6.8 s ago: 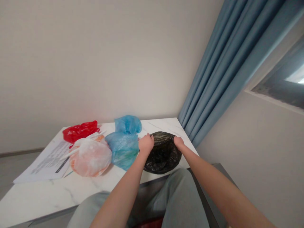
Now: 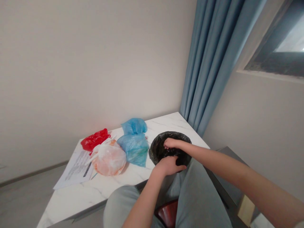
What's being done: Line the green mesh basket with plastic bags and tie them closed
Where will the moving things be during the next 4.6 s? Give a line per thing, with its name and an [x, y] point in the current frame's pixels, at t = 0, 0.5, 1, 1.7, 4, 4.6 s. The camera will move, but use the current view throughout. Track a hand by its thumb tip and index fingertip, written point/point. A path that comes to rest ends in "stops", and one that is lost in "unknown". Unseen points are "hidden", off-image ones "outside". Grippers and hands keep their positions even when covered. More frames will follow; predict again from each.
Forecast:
black plastic bag: [169, 149] [168, 150] [169, 146] [172, 150] [175, 152] [175, 152]
left hand: [187, 168]/[180, 160] [188, 168]/[187, 158] [179, 167]/[181, 158] [156, 147]/[154, 145] [159, 158]/[162, 155] [161, 158]/[160, 153]

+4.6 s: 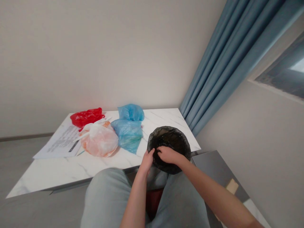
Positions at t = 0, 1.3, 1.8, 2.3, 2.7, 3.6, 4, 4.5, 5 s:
black plastic bag: [169, 146] [166, 146] [167, 147] [167, 147] [167, 146] [161, 146] [161, 147] stops
left hand: [155, 148]/[154, 144] [154, 153]/[147, 140] [145, 146]/[146, 147] [146, 147]/[149, 154] [147, 148]/[149, 152] [142, 146]/[140, 141] [135, 147]/[135, 144] [148, 162]/[150, 163] [154, 163]/[153, 165]

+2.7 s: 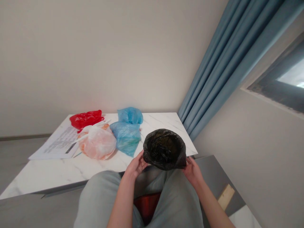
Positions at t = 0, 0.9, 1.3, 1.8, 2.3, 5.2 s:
black plastic bag: [164, 149] [159, 149] [158, 150] [159, 151] [159, 152] [157, 147]
left hand: [145, 151]/[146, 155] [140, 149]/[138, 143] [133, 149]/[133, 147] [145, 164]/[147, 166] [150, 166]/[150, 168] [142, 146]/[142, 144]
right hand: [187, 157]/[185, 157] [180, 159]/[175, 152] [185, 152]/[185, 152] [172, 139]/[170, 139] [169, 138]/[168, 138] [176, 153]/[178, 155]

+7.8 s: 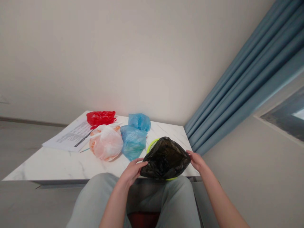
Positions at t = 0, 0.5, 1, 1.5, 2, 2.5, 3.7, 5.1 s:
black plastic bag: [165, 159] [163, 158] [164, 157] [164, 155] [165, 160] [166, 162] [167, 160] [168, 165]
left hand: [149, 163]/[147, 160] [147, 159]/[147, 158] [147, 157]/[149, 150] [143, 156]/[143, 152] [132, 158]/[130, 163] [134, 157]/[136, 162] [137, 151]/[138, 148] [159, 158]/[159, 151]
right hand: [185, 152]/[185, 152] [182, 151]/[181, 147] [180, 140]/[179, 142] [182, 139]/[182, 140] [198, 154]/[201, 157] [207, 162]/[205, 157] [200, 165]/[207, 158] [181, 153]/[177, 153]

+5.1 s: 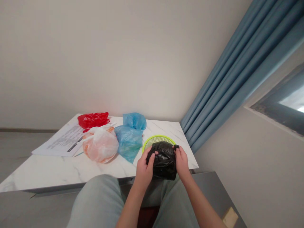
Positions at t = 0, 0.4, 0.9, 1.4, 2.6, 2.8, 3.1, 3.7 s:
left hand: [153, 155]/[153, 147] [153, 156]/[154, 148] [153, 155]/[156, 148] [159, 157]/[158, 151] [155, 156]/[158, 154] [157, 157]/[161, 157] [159, 158]/[163, 159] [153, 155]/[155, 154]
right hand: [175, 147]/[172, 149] [170, 156]/[165, 155] [164, 151]/[161, 155] [159, 156]/[156, 158] [166, 163]/[162, 168] [167, 159]/[162, 163] [164, 161]/[160, 161] [168, 160]/[167, 166]

